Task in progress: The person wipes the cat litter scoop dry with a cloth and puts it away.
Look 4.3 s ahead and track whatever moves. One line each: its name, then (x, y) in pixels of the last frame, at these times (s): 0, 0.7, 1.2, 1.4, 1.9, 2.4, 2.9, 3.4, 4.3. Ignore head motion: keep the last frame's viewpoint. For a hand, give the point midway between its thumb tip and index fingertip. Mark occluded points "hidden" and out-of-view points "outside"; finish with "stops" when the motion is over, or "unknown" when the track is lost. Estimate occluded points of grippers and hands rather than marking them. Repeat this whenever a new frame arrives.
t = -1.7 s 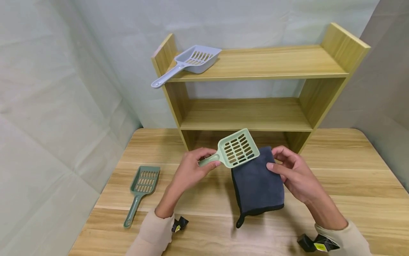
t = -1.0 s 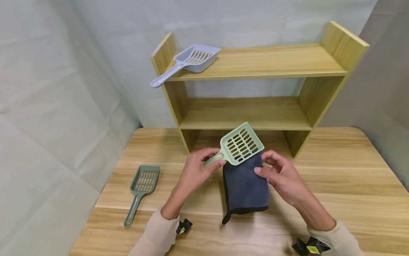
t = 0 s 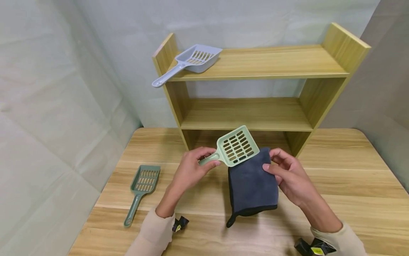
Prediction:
light green litter scoop: (233, 149) (236, 147) (234, 149) (236, 148) (236, 147) (228, 142) (222, 142) (218, 137) (218, 106)
folded dark blue cloth: (254, 183) (248, 186) (251, 183) (248, 185) (246, 190) (253, 182) (261, 180) (265, 182) (269, 186)
left hand: (213, 159) (216, 159) (214, 159) (215, 159) (215, 159) (205, 156) (199, 155) (193, 151) (186, 118)
right hand: (260, 163) (254, 167) (257, 164) (253, 167) (247, 171) (259, 163) (268, 161) (270, 161) (270, 165)

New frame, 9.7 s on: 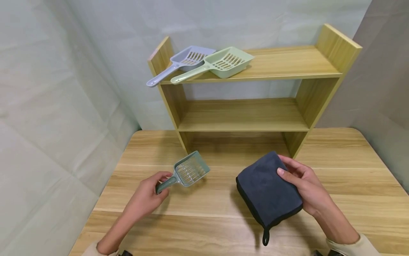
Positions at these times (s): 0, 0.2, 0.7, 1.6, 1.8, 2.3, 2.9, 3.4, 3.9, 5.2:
dark green litter scoop: (188, 171) (200, 172) (226, 169) (239, 173) (239, 172) (238, 174) (236, 170) (238, 173) stops
folded dark blue cloth: (269, 189) (269, 191) (267, 196) (261, 189) (259, 188) (256, 190) (263, 187) (260, 190) (257, 193) (256, 194)
left hand: (163, 182) (178, 179) (206, 175) (223, 177) (224, 177) (228, 178) (219, 174) (223, 178) (228, 180) (227, 179)
right hand: (270, 164) (269, 164) (263, 168) (254, 163) (251, 164) (245, 167) (256, 163) (248, 168) (244, 171) (243, 174)

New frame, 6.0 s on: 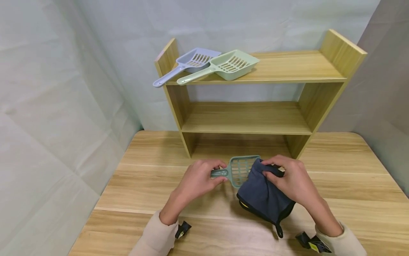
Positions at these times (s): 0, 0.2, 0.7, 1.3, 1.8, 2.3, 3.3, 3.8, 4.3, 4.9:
dark green litter scoop: (239, 171) (239, 172) (241, 176) (240, 174) (239, 172) (241, 175) (228, 161) (229, 163) (237, 167) (242, 165)
folded dark blue cloth: (265, 191) (265, 191) (258, 198) (258, 197) (261, 193) (256, 199) (272, 179) (273, 179) (265, 183) (256, 186)
left hand: (220, 176) (220, 176) (225, 180) (224, 179) (220, 176) (226, 180) (207, 167) (207, 168) (214, 173) (218, 169)
right hand: (256, 170) (255, 170) (246, 177) (248, 176) (251, 174) (243, 179) (269, 161) (268, 159) (257, 160) (254, 159)

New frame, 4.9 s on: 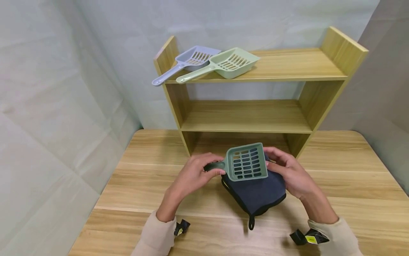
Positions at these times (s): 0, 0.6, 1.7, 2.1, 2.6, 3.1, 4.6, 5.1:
dark green litter scoop: (242, 164) (238, 163) (242, 165) (238, 163) (232, 159) (238, 160) (236, 158) (239, 159)
folded dark blue cloth: (256, 185) (261, 181) (258, 186) (259, 181) (264, 178) (253, 186) (258, 185) (249, 190)
left hand: (218, 168) (214, 166) (218, 169) (214, 167) (209, 164) (215, 166) (212, 165) (216, 166)
right hand: (254, 158) (257, 156) (255, 158) (256, 158) (263, 155) (252, 160) (254, 159) (247, 165)

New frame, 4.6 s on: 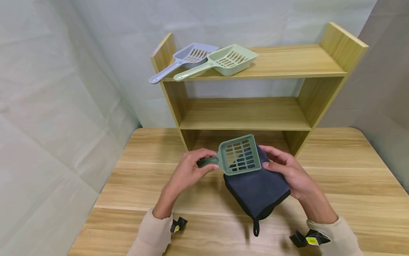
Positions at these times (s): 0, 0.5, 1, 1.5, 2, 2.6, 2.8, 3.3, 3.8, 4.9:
dark green litter scoop: (235, 156) (238, 157) (232, 156) (228, 160) (231, 167) (233, 169) (235, 170) (240, 173) (235, 172) (241, 175)
folded dark blue cloth: (258, 183) (248, 188) (256, 181) (264, 175) (265, 173) (264, 175) (263, 177) (257, 184) (259, 181) (257, 185)
left hand: (211, 163) (215, 165) (210, 163) (206, 166) (208, 171) (210, 172) (212, 173) (217, 176) (213, 174) (217, 176)
right hand: (253, 157) (246, 163) (252, 158) (263, 153) (261, 152) (258, 153) (255, 156) (250, 160) stops

